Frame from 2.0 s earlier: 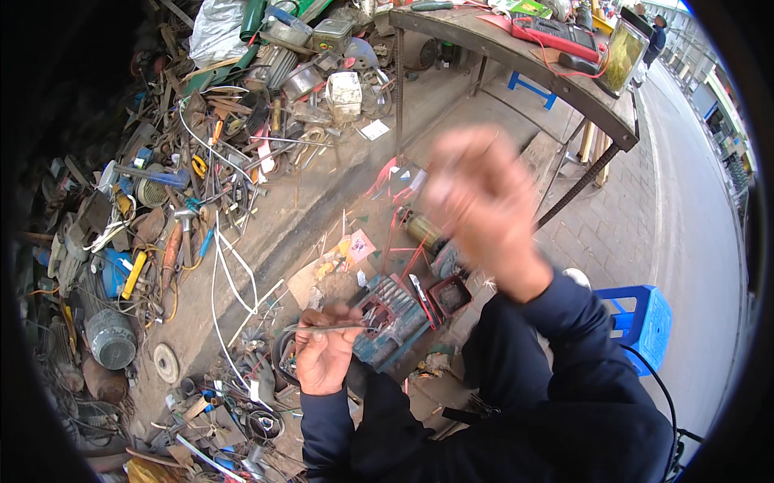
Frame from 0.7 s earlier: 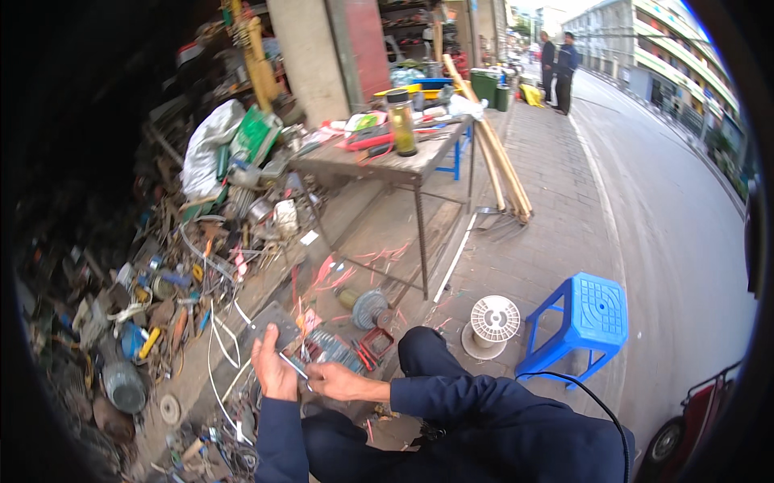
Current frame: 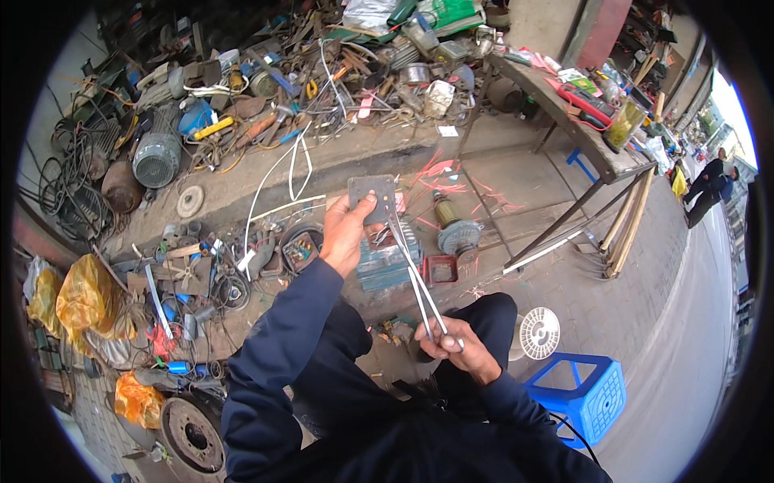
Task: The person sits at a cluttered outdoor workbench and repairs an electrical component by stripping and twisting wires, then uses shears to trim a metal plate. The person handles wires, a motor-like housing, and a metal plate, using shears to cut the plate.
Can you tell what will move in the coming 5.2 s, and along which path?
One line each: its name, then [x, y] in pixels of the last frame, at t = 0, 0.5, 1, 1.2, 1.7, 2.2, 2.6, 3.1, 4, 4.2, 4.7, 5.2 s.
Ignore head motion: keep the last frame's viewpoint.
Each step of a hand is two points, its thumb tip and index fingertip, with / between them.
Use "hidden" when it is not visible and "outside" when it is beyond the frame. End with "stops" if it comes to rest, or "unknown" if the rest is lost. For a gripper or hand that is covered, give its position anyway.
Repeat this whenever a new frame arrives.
gray metal plate with holes: [373, 198] [364, 196] [367, 200] [363, 200] [363, 203] [364, 207] [363, 206] [366, 207] [362, 205] [362, 204] [363, 209] [370, 218]
long steel shears: [417, 280] [409, 272] [407, 274] [401, 266] [391, 268] [384, 270] [386, 270] [391, 264] [392, 263] [388, 259] [392, 261] [402, 269]
left hand: [372, 196]/[375, 193] [364, 194]/[366, 191] [368, 199]/[365, 194] [365, 198]/[367, 193] [363, 202]/[365, 195] [361, 208]/[365, 201] [362, 206]/[368, 203] [368, 208]/[371, 201] [366, 206]/[370, 201] [366, 206]/[370, 199] [369, 212]/[371, 202] [376, 216]/[377, 205]
right hand: [445, 341]/[420, 338] [434, 330]/[414, 324] [422, 330]/[415, 320] [417, 328]/[424, 311] [402, 332]/[413, 309] [393, 334]/[403, 312] [396, 332]/[411, 303] [400, 324]/[417, 302] [395, 320]/[407, 316] [390, 318]/[403, 317] [392, 320]/[400, 315] [409, 325]/[422, 309]

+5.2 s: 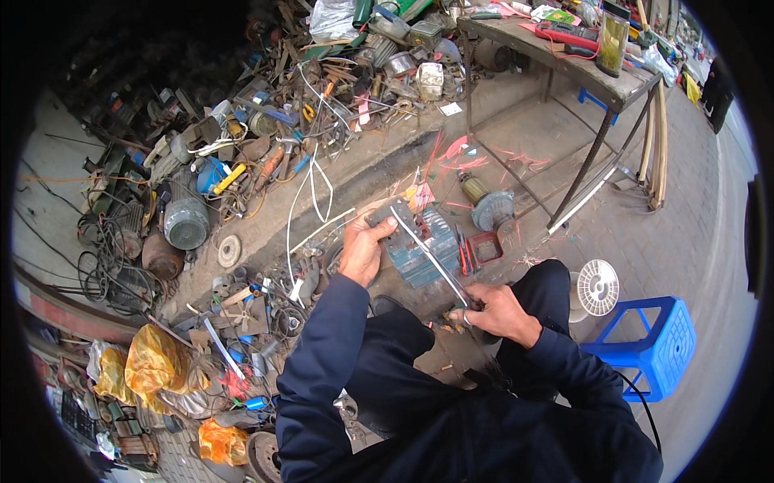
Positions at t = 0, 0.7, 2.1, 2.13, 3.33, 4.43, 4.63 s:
gray metal plate with holes: [389, 222] [390, 223] [366, 216] [366, 217] [359, 221] [371, 216] [371, 218]
left hand: [395, 218]/[393, 207] [395, 224]/[390, 206] [362, 214]/[367, 191] [362, 214]/[366, 192] [362, 214]/[364, 202] [373, 211]/[370, 204] [372, 210]/[372, 202]
right hand: [454, 316]/[465, 296] [446, 316]/[459, 303] [474, 325]/[460, 317] [470, 324]/[461, 312] [466, 311]/[472, 281] [454, 301]/[462, 277] [453, 310]/[457, 292]

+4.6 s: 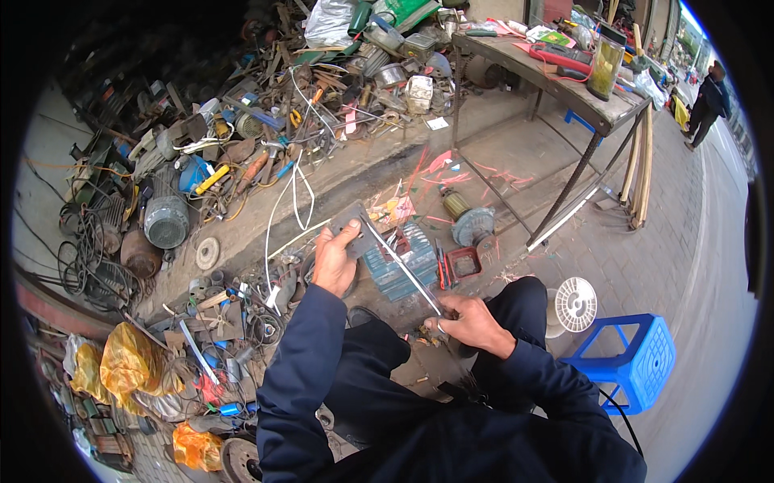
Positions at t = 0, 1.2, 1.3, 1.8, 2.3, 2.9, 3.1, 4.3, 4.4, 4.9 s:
gray metal plate with holes: [352, 229] [356, 229] [357, 229] [355, 231] [359, 232] [359, 236] [367, 237] [370, 239] [371, 238] [369, 254]
left hand: [354, 222]/[354, 214] [364, 222]/[361, 216] [364, 221]/[362, 215] [360, 223]/[362, 217] [368, 225]/[368, 217] [365, 229]/[366, 223] [372, 229]/[372, 226] [380, 233]/[382, 229] [381, 233]/[384, 228] [370, 250]/[371, 243]

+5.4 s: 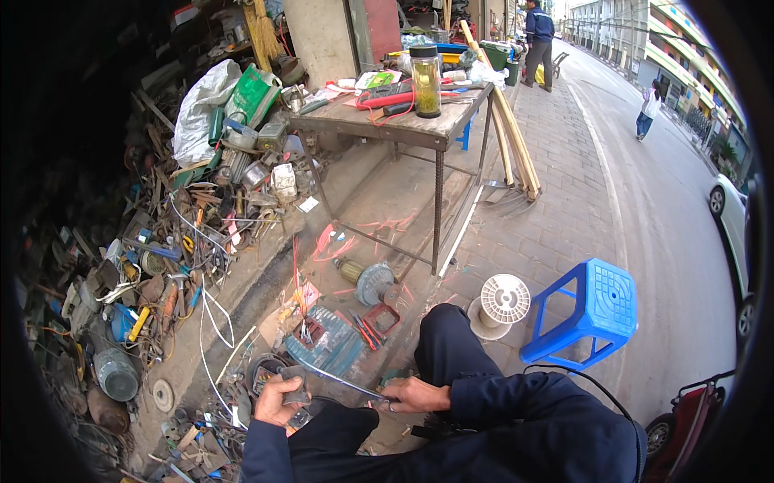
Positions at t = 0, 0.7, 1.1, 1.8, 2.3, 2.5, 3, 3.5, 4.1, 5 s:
gray metal plate with holes: [294, 384] [318, 359] [307, 347] [301, 338] [295, 330] [278, 330] [264, 331] [262, 332] [269, 332] [271, 335]
long steel shears: [345, 383] [335, 295] [342, 290] [331, 275] [334, 278] [326, 318] [338, 352] [339, 354] [336, 352] [322, 354]
left hand: [297, 377]/[300, 370] [319, 360]/[324, 352] [297, 347]/[297, 339] [302, 338]/[304, 331] [294, 329]/[293, 323] [282, 327]/[279, 321] [270, 330]/[263, 325] [267, 330]/[259, 327] [272, 333]/[265, 329] [273, 333]/[268, 327]
right hand: [383, 410]/[382, 397] [335, 356]/[332, 345] [326, 347]/[328, 337] [320, 335]/[321, 323] [315, 332]/[319, 324] [344, 369]/[343, 357] [377, 390]/[376, 377] [382, 387]/[380, 375] [380, 386]/[378, 374] [361, 393]/[368, 368]

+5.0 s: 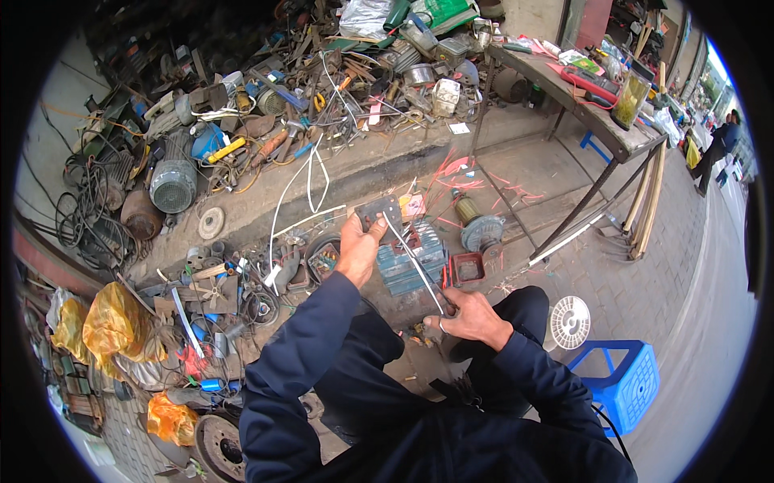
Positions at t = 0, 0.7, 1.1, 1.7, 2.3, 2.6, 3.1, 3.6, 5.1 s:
gray metal plate with holes: [379, 220] [383, 220] [386, 223] [379, 223] [381, 221] [382, 224] [382, 229] [369, 223] [388, 247]
long steel shears: [417, 266] [419, 264] [416, 264] [424, 273] [413, 278] [415, 272] [416, 275] [421, 284] [437, 188]
left hand: [382, 220]/[381, 212] [388, 220]/[385, 215] [394, 227]/[391, 216] [386, 228]/[385, 214] [387, 224]/[388, 212] [390, 219]/[389, 215] [387, 221]/[387, 219] [373, 213]/[372, 210] [397, 238]/[394, 235]
right hand: [429, 323]/[447, 304] [428, 321]/[448, 313] [420, 323]/[438, 322] [440, 316]/[434, 323] [412, 330]/[411, 328] [417, 327]/[419, 326] [421, 332]/[422, 329] [438, 339]/[433, 338] [410, 244]/[410, 236]

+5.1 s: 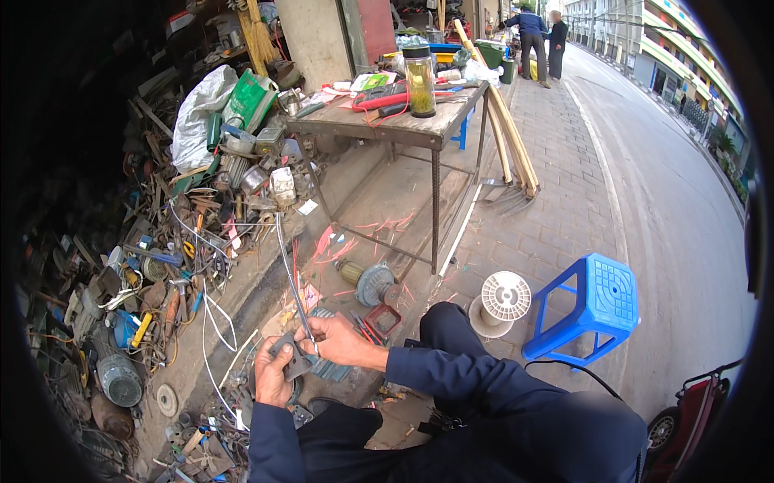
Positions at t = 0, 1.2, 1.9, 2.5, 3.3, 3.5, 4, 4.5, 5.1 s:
gray metal plate with holes: [288, 356] [260, 343] [265, 345] [270, 341] [280, 338] [282, 338] [293, 342] [293, 333] [275, 314]
long steel shears: [294, 287] [332, 356] [326, 351] [329, 348] [340, 323] [342, 289] [339, 127] hidden hidden
left hand: [290, 345]/[287, 344] [269, 341]/[261, 335] [275, 340]/[268, 336] [284, 338]/[275, 337] [288, 338]/[283, 333] [288, 337]/[282, 331] [285, 339]/[282, 336] [289, 328]/[284, 326] [268, 314]/[265, 315]
right hand: [301, 344]/[298, 338] [371, 389]/[369, 363] [365, 382]/[365, 359] [366, 377]/[371, 361] [362, 363]/[372, 348] [356, 333]/[367, 319] [330, 144]/[347, 147] [356, 126]/[356, 107] [297, 265]/[306, 269]

